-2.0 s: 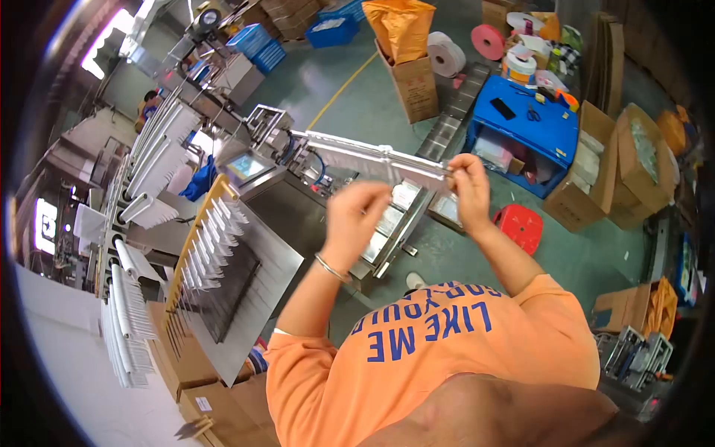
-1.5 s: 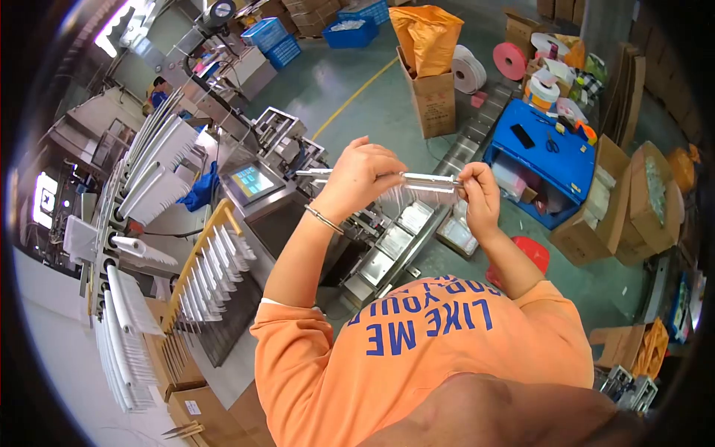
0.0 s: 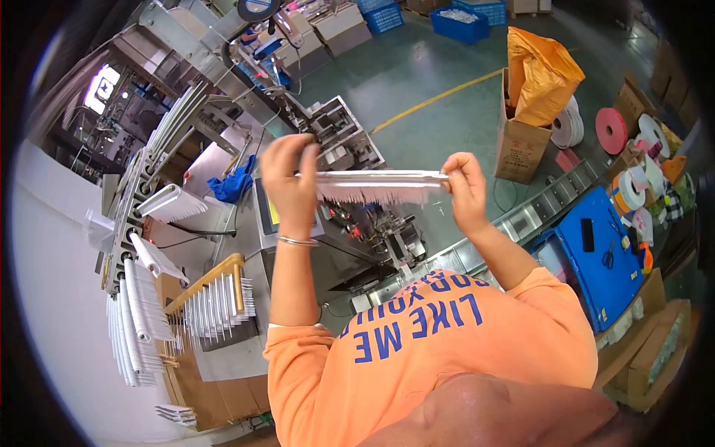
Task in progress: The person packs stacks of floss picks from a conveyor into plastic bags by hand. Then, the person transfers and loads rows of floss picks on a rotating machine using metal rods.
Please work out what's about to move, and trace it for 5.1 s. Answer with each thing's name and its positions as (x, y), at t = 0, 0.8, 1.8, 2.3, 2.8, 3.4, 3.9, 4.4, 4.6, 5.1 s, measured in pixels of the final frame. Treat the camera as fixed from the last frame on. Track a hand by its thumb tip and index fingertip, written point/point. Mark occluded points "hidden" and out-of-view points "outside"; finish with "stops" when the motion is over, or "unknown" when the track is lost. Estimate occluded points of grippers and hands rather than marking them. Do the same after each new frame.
metal transfer rod: (374, 175) (349, 138) (167, 155) (164, 163) (166, 160) (341, 113) (234, 377) (180, 397) (178, 388) (196, 400)
row of white floss picks: (374, 188) (349, 149) (175, 168) (152, 189) (146, 194) (156, 268) stops
left hand: (312, 149)/(306, 139) (273, 154)/(280, 152) (285, 264)/(282, 250) (262, 336)/(262, 329) (258, 349)/(259, 344) (276, 371)/(279, 365) (200, 338)/(204, 334) (193, 302)/(194, 307) (191, 312)/(194, 310) (197, 302)/(199, 306)
right hand: (450, 169)/(446, 169) (434, 102)/(421, 106) (209, 101)/(204, 110) (195, 110)/(202, 129) (199, 103)/(205, 124) (432, 83)/(422, 104) (264, 418)/(266, 409) (199, 424)/(190, 420) (193, 407)/(185, 405) (215, 429)/(206, 427)

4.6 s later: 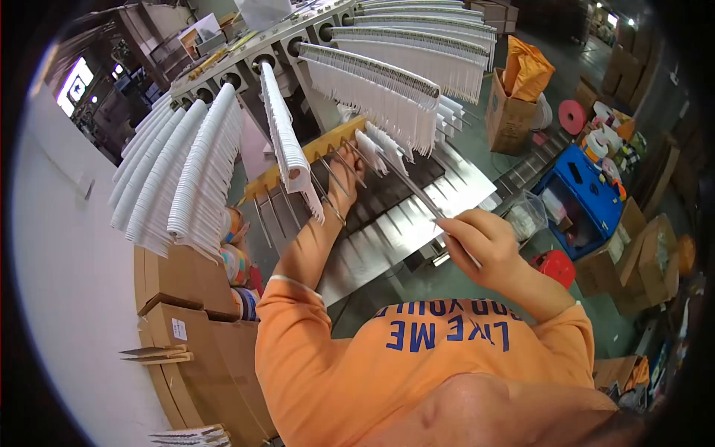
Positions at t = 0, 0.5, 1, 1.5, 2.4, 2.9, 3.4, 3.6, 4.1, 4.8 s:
metal transfer rod: (422, 198) (461, 210) (475, 209) (469, 189) (595, 201) (599, 145) (569, 131) (556, 119) (535, 84) (520, 61)
row of white floss picks: (370, 152) (385, 147) (473, 210) (465, 191) (603, 207) (600, 145) (578, 143) (562, 127) (537, 87) (524, 62)
left hand: (353, 150)/(359, 147) (360, 142)/(367, 143) (394, 169)/(392, 166) (409, 175)/(403, 145) (571, 229)/(570, 237) (609, 198)/(607, 196) (571, 130)/(573, 126) (557, 106)/(558, 104) (530, 62)/(528, 62) (490, 48)/(484, 46)
right hand: (455, 236)/(450, 225) (504, 259)/(502, 249) (515, 259)/(515, 250) (523, 243)/(515, 234) (636, 232)/(638, 230) (613, 194)/(613, 190) (598, 157)/(597, 153) (590, 140)/(589, 136) (563, 92)/(562, 90) (546, 68)/(545, 67)

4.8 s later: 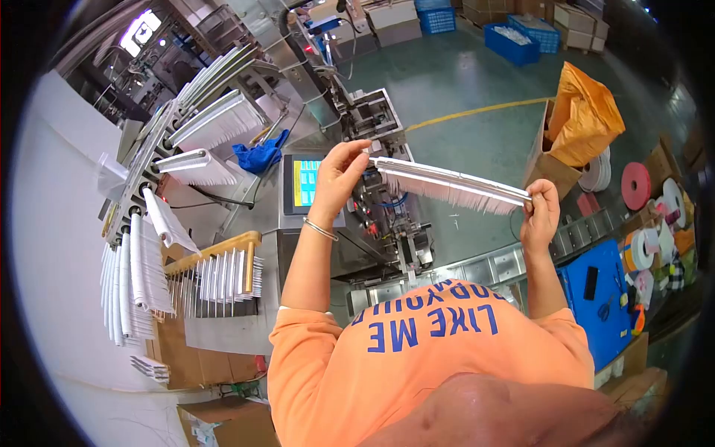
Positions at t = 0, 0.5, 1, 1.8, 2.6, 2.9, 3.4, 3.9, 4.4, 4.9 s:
metal transfer rod: (449, 179) (451, 169) (444, 166) (437, 166) (413, 140) (359, 82) (314, 39) (290, 42) (227, 81) (219, 88)
row of white floss picks: (449, 189) (450, 180) (450, 177) (439, 178) (418, 155) (368, 98) (324, 58) (301, 62) (239, 96) (235, 94)
left hand: (366, 157)/(368, 145) (373, 157)/(372, 150) (354, 149)/(357, 143) (349, 150)/(359, 144) (339, 147)/(341, 144) (289, 100)/(289, 93) (250, 77)/(249, 58) (244, 86)/(224, 76) (305, 191)/(294, 175) (292, 254)/(292, 247)

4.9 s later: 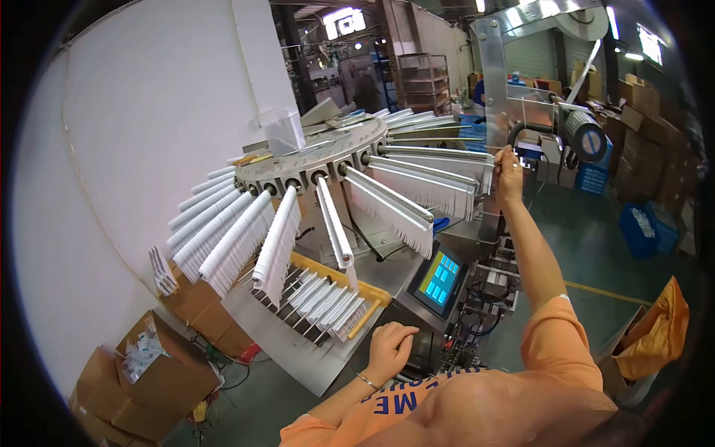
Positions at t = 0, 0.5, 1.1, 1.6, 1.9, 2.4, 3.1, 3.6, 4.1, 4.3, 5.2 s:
metal transfer rod: (445, 154) (447, 156) (472, 159) (527, 173) (512, 258) (430, 362) (245, 349) (216, 325) (219, 342) (223, 350) (236, 348)
row of white floss picks: (441, 163) (442, 164) (330, 235) stops
row of white floss picks: hidden hidden (303, 289) (303, 289) (303, 289) (303, 289) (303, 289) (303, 289) (306, 298) (227, 340) (237, 346)
left hand: (410, 337)/(415, 331) (402, 338)/(407, 334) (409, 345)/(415, 342) (415, 354)/(420, 349) (429, 340)/(434, 330) (421, 370)/(442, 346) (270, 322)/(283, 321) (290, 283)/(296, 288) (304, 281)/(306, 291) (281, 308)/(294, 311) (288, 309)/(299, 310)
right hand: (510, 148)/(498, 162) (518, 148)/(506, 163) (546, 157)/(537, 168) (591, 182)/(584, 190) (580, 244)/(574, 256) (487, 368)/(481, 356) (221, 391)/(223, 389) (211, 343)/(207, 338) (210, 366)/(205, 359) (214, 377)/(209, 370) (218, 393)/(221, 389)

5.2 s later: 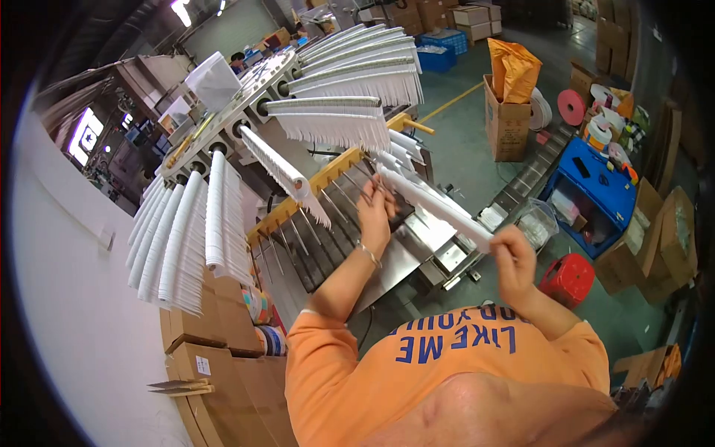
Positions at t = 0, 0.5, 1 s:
metal transfer rod: (438, 208) (506, 224) (557, 144)
row of white floss picks: (433, 208) (505, 231) (559, 144)
left hand: (380, 187)/(385, 176) (444, 214)/(435, 220) (536, 185)/(539, 202)
right hand: (502, 246)/(496, 242) (572, 217)/(569, 208) (592, 119)/(587, 116)

